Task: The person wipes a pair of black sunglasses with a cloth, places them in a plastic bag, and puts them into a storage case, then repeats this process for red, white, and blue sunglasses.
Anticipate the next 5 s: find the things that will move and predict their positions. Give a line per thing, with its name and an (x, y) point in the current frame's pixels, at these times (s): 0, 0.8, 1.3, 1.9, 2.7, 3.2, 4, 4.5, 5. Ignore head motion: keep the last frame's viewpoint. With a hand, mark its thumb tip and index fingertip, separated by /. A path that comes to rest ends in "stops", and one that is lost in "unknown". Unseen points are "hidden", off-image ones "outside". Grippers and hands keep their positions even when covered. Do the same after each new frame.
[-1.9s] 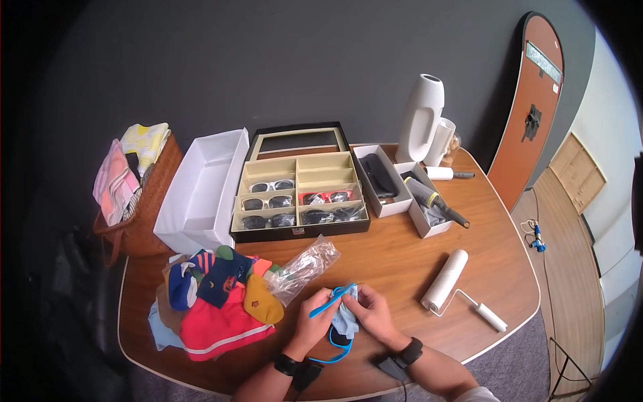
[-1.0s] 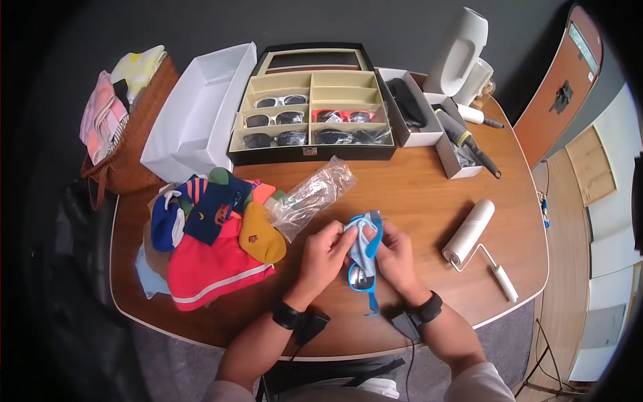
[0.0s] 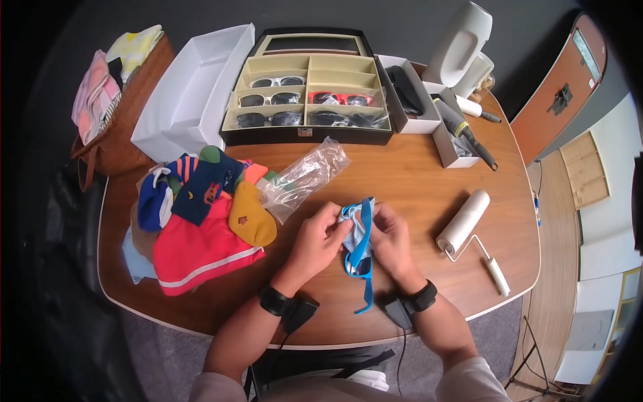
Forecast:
blue sunglasses: (359, 245) (362, 241) (366, 245) (336, 214) (352, 212) (324, 192) (327, 190) (320, 195) (336, 210)
light blue cleaning cloth: (355, 227) (357, 227) (357, 228) (341, 206) (348, 207) (320, 187) (322, 191) (332, 193) (347, 214)
left hand: (350, 221)/(348, 222) (351, 221)/(349, 220) (351, 219)/(342, 232) (330, 201)/(331, 199) (349, 218)/(352, 211) (328, 202)/(327, 199) (331, 206)/(330, 198) (330, 205)/(326, 193) (342, 216)/(341, 209)
right hand: (359, 214)/(361, 222) (359, 216)/(355, 209) (361, 214)/(358, 223) (351, 224)/(349, 210) (364, 213)/(357, 226) (362, 224)/(353, 199) (361, 230)/(354, 194) (363, 215)/(354, 222) (347, 239)/(353, 252)

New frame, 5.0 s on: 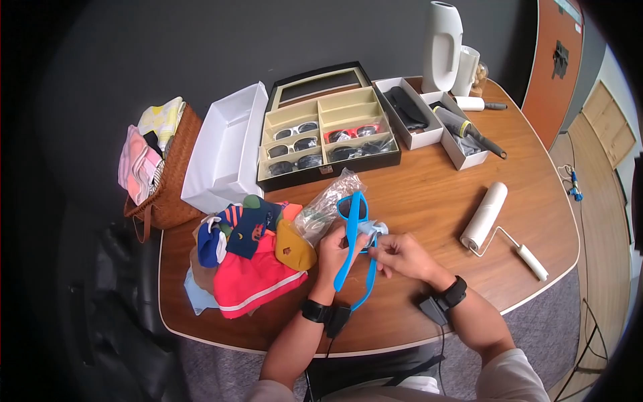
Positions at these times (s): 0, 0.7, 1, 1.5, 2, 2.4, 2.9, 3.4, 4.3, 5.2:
blue sunglasses: (360, 229) (358, 222) (379, 204) (353, 228) (333, 216) (358, 224) (361, 220) (360, 219) (360, 216) (375, 215)
light blue cleaning cloth: (370, 231) (365, 229) (366, 227) (371, 232) (357, 232) (373, 246) (376, 240) (377, 236) (364, 236) (374, 241)
left hand: (365, 233)/(365, 228) (368, 236)/(370, 234) (369, 238)/(371, 232) (364, 236)/(367, 233) (345, 223)/(350, 216) (362, 227)/(368, 229) (370, 233)/(370, 227) (373, 237)/(372, 224) (369, 232)/(367, 230) (370, 229)/(375, 237)
right hand: (372, 252)/(380, 262) (379, 237)/(379, 248) (382, 229)/(382, 243) (372, 253)/(379, 264) (385, 225)/(377, 246) (387, 222)/(374, 232) (392, 218)/(392, 211) (402, 211)/(389, 214) (385, 223)/(374, 223) (374, 234)/(376, 232)

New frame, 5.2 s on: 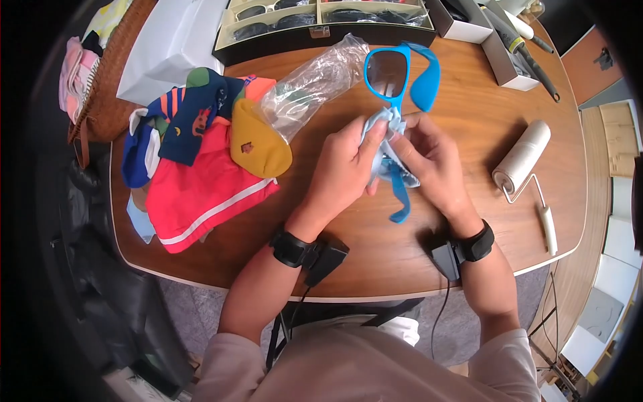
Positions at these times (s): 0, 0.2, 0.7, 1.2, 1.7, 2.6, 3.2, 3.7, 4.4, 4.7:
blue sunglasses: (395, 106) (397, 104) (407, 100) (403, 102) (401, 103) (384, 110) (382, 107) (380, 116) (385, 111) (386, 112)
light blue cleaning cloth: (388, 147) (390, 143) (391, 134) (380, 130) (386, 136) (389, 144) (383, 142) (395, 158) stops
left hand: (386, 127)/(389, 141) (389, 131)/(389, 142) (395, 139)/(396, 131) (384, 131)/(376, 139) (382, 126)/(380, 145) (376, 121)/(377, 141) (385, 141)/(382, 129) (386, 134)/(388, 139) (391, 141)/(386, 147) (389, 143)/(384, 145)
right hand: (390, 136)/(391, 132) (396, 131)/(395, 132) (401, 127)/(400, 136) (394, 137)/(392, 128) (395, 138)/(393, 143) (401, 129)/(401, 157) (399, 138)/(396, 137) (395, 142)/(403, 159) (398, 139)/(399, 143) (399, 140)/(399, 141)

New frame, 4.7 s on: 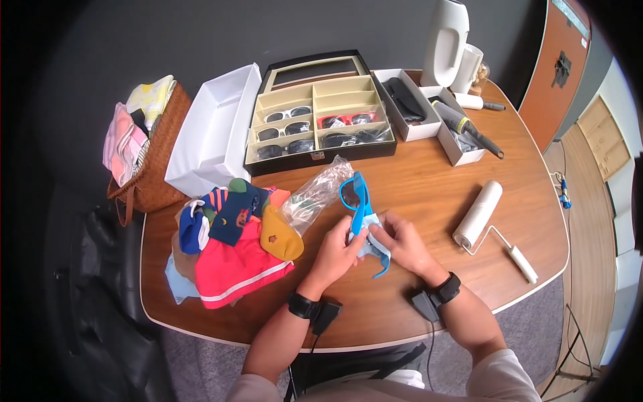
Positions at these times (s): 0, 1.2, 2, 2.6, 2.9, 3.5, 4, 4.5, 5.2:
blue sunglasses: (363, 210) (363, 211) (366, 207) (371, 206) (372, 210) (373, 207) (370, 209) (382, 217) (372, 206)
right hand: (372, 227)/(374, 228) (373, 225)/(376, 231) (374, 225)/(376, 227) (375, 222)/(376, 223) (374, 226)/(376, 228) (376, 220)/(377, 226) (375, 222)/(375, 228) (387, 210)/(380, 217) (394, 206)/(395, 205)

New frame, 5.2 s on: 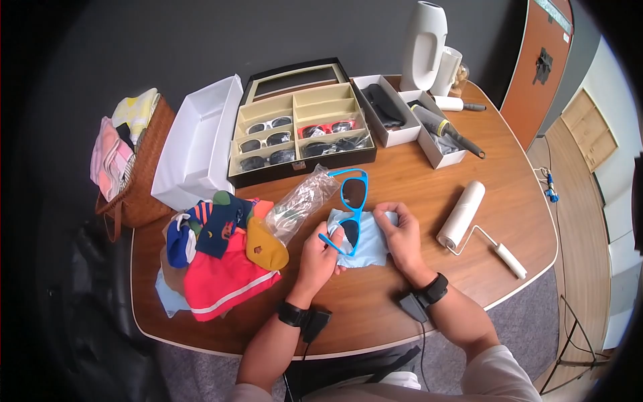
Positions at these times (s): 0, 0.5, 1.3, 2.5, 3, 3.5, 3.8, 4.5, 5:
light blue cleaning cloth: (366, 239) (357, 232) (356, 241) stops
left hand: (341, 230)/(341, 238) (335, 226)/(337, 225) (343, 230)/(340, 228) (350, 237)/(349, 234) (348, 232)/(349, 240) (349, 234)/(351, 244) (346, 235)/(347, 237) (347, 233)/(346, 243) (348, 239)/(347, 238)
right hand: (376, 212)/(377, 210) (376, 213)/(367, 217) (370, 221)/(357, 224) (357, 233)/(359, 228) (358, 232)/(358, 236) (357, 231)/(358, 236) (356, 233)/(358, 231) (357, 231)/(358, 236) (357, 230)/(357, 229)

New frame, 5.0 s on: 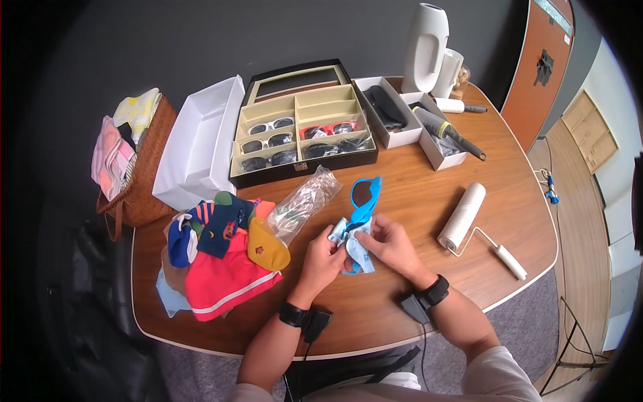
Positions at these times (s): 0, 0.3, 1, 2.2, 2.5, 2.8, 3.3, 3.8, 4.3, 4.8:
blue sunglasses: (360, 214) (364, 219) (368, 214) (350, 229) (355, 216) (336, 221) (333, 216) (338, 218) (366, 236) (363, 231)
light blue cleaning cloth: (356, 246) (358, 248) (357, 244) (360, 253) (355, 250) (352, 243) (380, 213) (391, 209) (397, 199) (402, 193)
left hand: (350, 240)/(348, 239) (348, 238)/(352, 241) (349, 243)/(352, 238) (347, 235)/(347, 228) (352, 237)/(348, 225) (345, 237)/(346, 225) (337, 244)/(342, 212) (343, 243)/(345, 221) (372, 270)/(361, 241) (372, 270)/(355, 224)
right hand: (359, 231)/(358, 230) (359, 233)/(358, 238) (363, 225)/(361, 234) (356, 237)/(359, 244) (365, 223)/(361, 239) (369, 219)/(359, 239) (410, 196)/(395, 207) (405, 201)/(410, 195) (403, 206)/(411, 185) (376, 216)/(387, 192)

